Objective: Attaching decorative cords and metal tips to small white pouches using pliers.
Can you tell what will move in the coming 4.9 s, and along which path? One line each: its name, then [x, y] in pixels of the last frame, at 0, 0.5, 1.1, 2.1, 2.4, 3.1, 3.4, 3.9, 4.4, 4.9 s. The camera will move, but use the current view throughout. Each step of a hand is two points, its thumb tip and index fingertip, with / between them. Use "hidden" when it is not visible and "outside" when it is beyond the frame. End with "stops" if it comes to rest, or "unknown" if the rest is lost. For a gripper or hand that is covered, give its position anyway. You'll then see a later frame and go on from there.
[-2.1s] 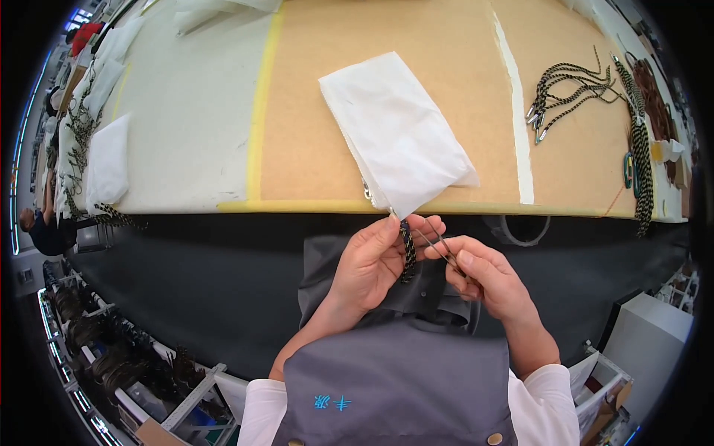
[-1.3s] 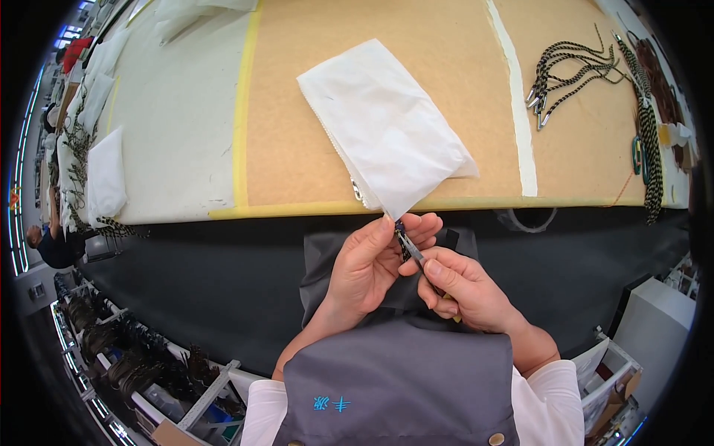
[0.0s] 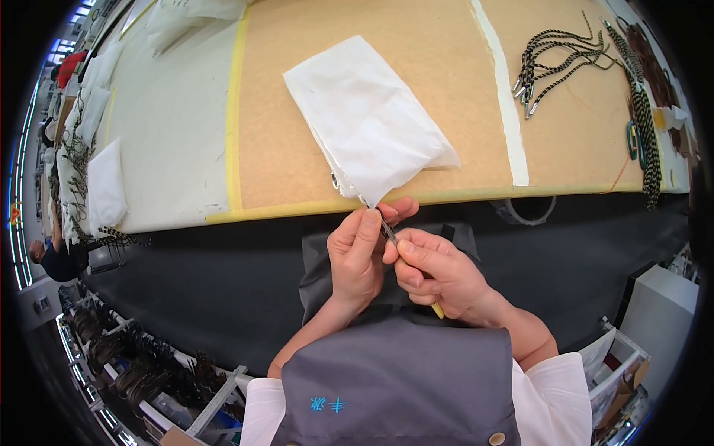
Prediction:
white pouch: [368, 118] [357, 119] [298, 120] [100, 188] [98, 192] [104, 190] stops
white pouch: hidden hidden hidden hidden hidden outside outside outside [421, 74] [390, 116]
yellow-handled metal tweezers: [398, 245] [491, 133] [507, 114] stops
left hand: [365, 214]/[392, 213] [367, 215]/[398, 212] [311, 247]/[315, 221] [134, 184]/[131, 168] [121, 193]/[122, 179] [170, 125]/[167, 109] [169, 125]/[165, 109] [166, 128]/[163, 112] [163, 126]/[161, 112] [328, 192]/[328, 157]
right hand: [405, 241]/[391, 258] [484, 130]/[486, 115] [356, 144]/[338, 124] [320, 207]/[319, 196] [333, 198]/[330, 194] outside outside outside [470, 134]/[451, 112] [443, 200]/[461, 193]

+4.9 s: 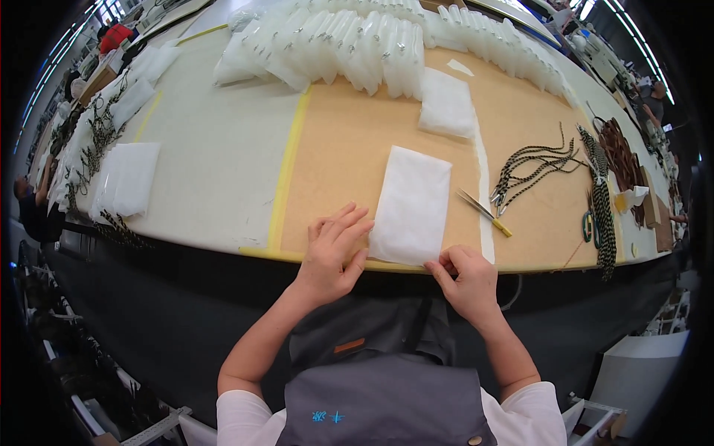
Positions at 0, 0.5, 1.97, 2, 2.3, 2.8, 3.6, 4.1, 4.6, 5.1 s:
white pouch: [411, 206] [409, 216] [413, 214] [413, 214] [413, 214] [414, 218] [404, 244] [405, 211] stops
black and yellow braided cord: hidden hidden [505, 217] [499, 223] [493, 252] [485, 272] [480, 272] [378, 292] [379, 300] [376, 294]
left hand: [358, 249]/[367, 225] [377, 278]/[380, 244] [393, 278]/[389, 242] [389, 279]/[383, 243] [385, 278]/[390, 256] [390, 271]/[402, 263] [390, 294]/[391, 290] [389, 338]/[393, 333] [370, 282]/[363, 271] [373, 325]/[386, 321]
right hand: [435, 268]/[448, 265] [438, 268]/[441, 265] [478, 273]/[480, 275] [481, 281]/[483, 283] [426, 301]/[415, 299] [403, 283]/[393, 280] [409, 307]/[401, 300] [394, 270]/[368, 284] [384, 326]/[378, 324] [381, 317]/[392, 314]

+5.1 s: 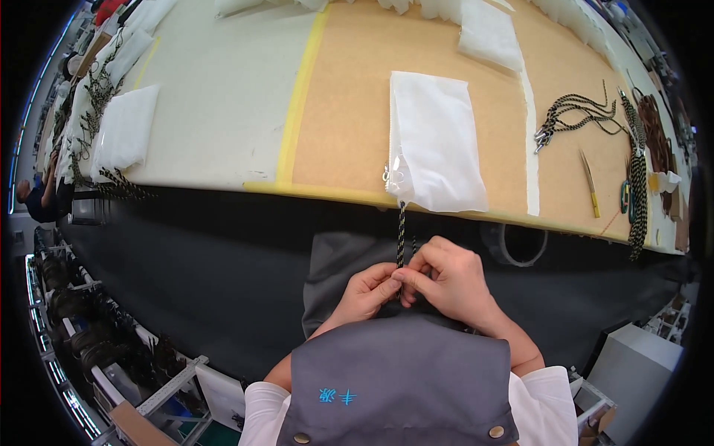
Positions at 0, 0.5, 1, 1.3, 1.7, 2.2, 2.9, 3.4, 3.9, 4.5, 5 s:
white pouch: [435, 142] [433, 103] [434, 101] [432, 99] [435, 101] [434, 105] [432, 130] [426, 133] [423, 129] [421, 123] [422, 118]
black and yellow braided cord: [402, 240] [406, 216] [402, 230] [408, 220] [409, 217] [411, 217] [412, 216] [409, 215] [407, 212] [402, 213] [400, 214]
left hand: [397, 277]/[412, 272] [398, 265]/[412, 257] [398, 262]/[404, 253] [399, 263]/[407, 252] [401, 262]/[410, 252] [399, 259]/[408, 262] [416, 230]/[407, 223] [406, 227]/[412, 234] [399, 225]/[406, 221] [400, 226]/[396, 220] [394, 224]/[395, 214]
right hand: [407, 269]/[420, 265] [440, 192]/[444, 185] [474, 239]/[477, 233] [468, 140]/[467, 132] [416, 232]/[418, 233] [404, 245]/[414, 255] [395, 272]/[405, 271] [445, 210]/[447, 194] [432, 207]/[431, 197] [405, 196]/[403, 189] [396, 190]/[397, 186]

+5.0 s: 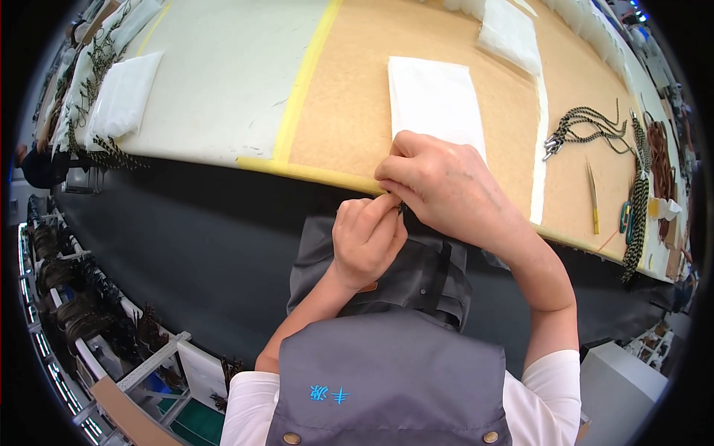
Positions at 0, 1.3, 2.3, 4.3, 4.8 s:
white pouch: [435, 109] [439, 131] [434, 110] [436, 130] [438, 130]
left hand: [392, 216]/[395, 206] [396, 210]/[396, 207] [387, 209]/[387, 206] [399, 224]/[405, 222] [403, 223]/[399, 222]
right hand: [400, 180]/[401, 177] [430, 234]/[434, 227] [411, 189]/[406, 183] [417, 223]/[426, 221] [420, 224]/[427, 221]

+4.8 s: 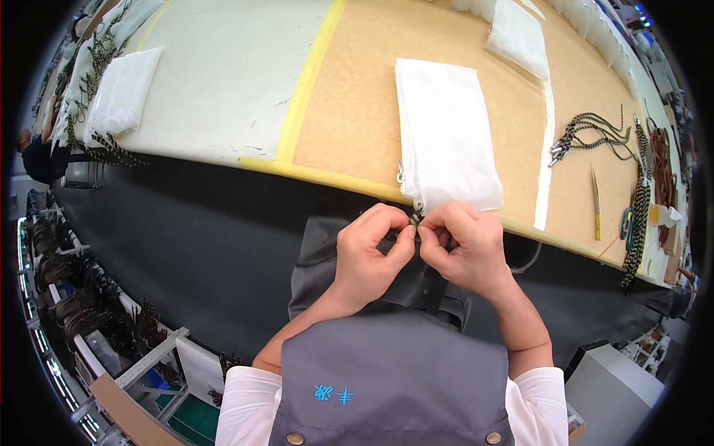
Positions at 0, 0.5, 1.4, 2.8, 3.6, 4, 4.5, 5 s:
yellow-handled metal tweezers: [596, 203] [596, 203] [596, 203] [596, 203] [444, 265] [437, 262] stops
black and yellow braided cord: [416, 219] [411, 218] [412, 218] [409, 220] [422, 233] stops
left hand: [408, 229]/[405, 227] [406, 229]/[402, 224] [405, 225]/[406, 223] [404, 227]/[413, 216] [411, 231]/[425, 229] stops
right hand: [426, 231]/[433, 227] [429, 230]/[427, 223] [415, 241]/[420, 215] [580, 205]/[579, 201] [450, 267]/[427, 266] [443, 263]/[422, 262] stops

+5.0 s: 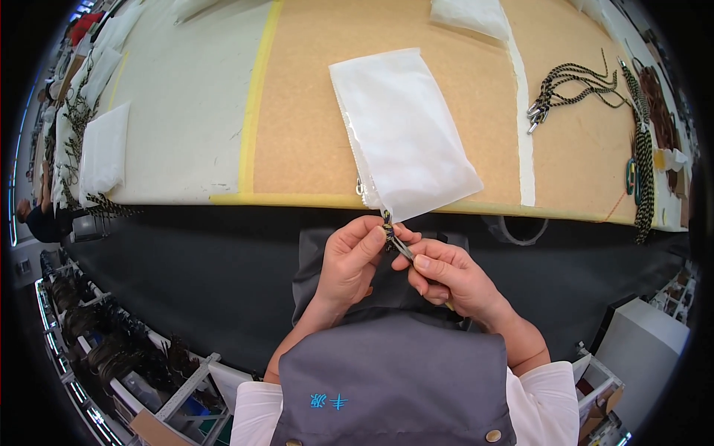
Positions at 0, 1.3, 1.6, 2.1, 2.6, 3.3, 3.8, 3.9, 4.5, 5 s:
yellow-handled metal tweezers: [413, 260] [411, 252] [414, 255] [402, 243] [406, 252] [406, 246] [405, 243] [403, 254] [404, 236] [407, 247]
left hand: [377, 229]/[395, 228] [372, 225]/[383, 228] [376, 228]/[384, 230] [366, 229]/[383, 227] [371, 229]/[392, 225] [372, 225]/[391, 226] [371, 225]/[392, 233] [366, 223]/[387, 232] [368, 221]/[388, 217] [359, 218]/[384, 225]
right hand: [419, 257]/[399, 266] [414, 253]/[401, 257] [421, 250]/[403, 263] [409, 249]/[402, 239] [411, 257]/[395, 259] [412, 255]/[407, 241] [413, 252]/[409, 239] [408, 264]/[400, 257] [427, 257]/[414, 231] [419, 257]/[395, 237]

